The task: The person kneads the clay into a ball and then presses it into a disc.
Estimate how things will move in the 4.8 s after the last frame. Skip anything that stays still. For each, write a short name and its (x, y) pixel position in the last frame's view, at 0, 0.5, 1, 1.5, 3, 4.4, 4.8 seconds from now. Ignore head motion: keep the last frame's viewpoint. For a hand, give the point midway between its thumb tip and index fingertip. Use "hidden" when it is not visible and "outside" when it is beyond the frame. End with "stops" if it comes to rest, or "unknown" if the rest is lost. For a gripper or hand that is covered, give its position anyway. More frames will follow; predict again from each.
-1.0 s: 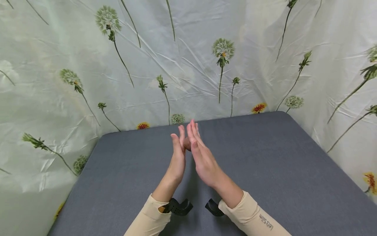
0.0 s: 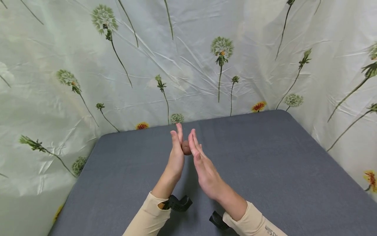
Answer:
brown clay ball: (187, 147) (186, 147) (188, 145) (193, 147) (193, 146) (188, 151) (196, 150)
left hand: (173, 125) (169, 127) (173, 123) (178, 131) (181, 126) (175, 126) (183, 139)
right hand: (191, 141) (189, 134) (191, 140) (196, 131) (197, 136) (193, 139) (193, 125)

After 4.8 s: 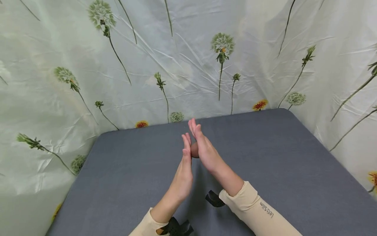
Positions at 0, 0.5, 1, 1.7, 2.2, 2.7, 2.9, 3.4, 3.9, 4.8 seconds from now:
brown clay ball: (195, 150) (184, 152) (195, 151) (195, 151) (190, 152) (183, 152) (181, 151) (185, 152) (191, 152) hidden
left hand: (182, 138) (173, 124) (182, 135) (181, 140) (178, 133) (169, 127) (167, 127) (169, 135) (180, 138) (183, 142)
right hand: (192, 125) (188, 139) (193, 126) (194, 119) (190, 126) (186, 132) (183, 132) (184, 127) (189, 123) (192, 123)

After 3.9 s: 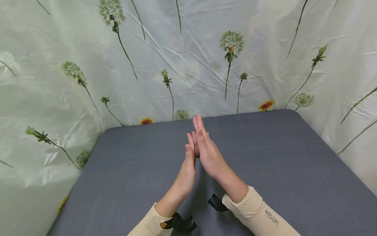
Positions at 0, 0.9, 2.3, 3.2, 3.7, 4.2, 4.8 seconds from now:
brown clay ball: (197, 151) hidden hidden (249, 170) hidden hidden hidden
left hand: (187, 136) (191, 141) (165, 138) (169, 145) (161, 146) (151, 142) (174, 147)
right hand: (197, 121) (200, 121) (240, 159) (244, 150) (223, 148) (222, 158) (218, 157)

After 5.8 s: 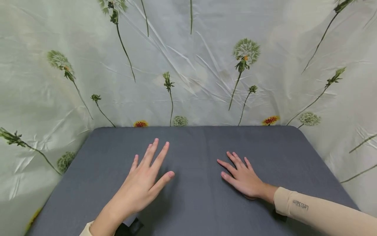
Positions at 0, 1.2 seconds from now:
right hand: (216, 166) (224, 175)

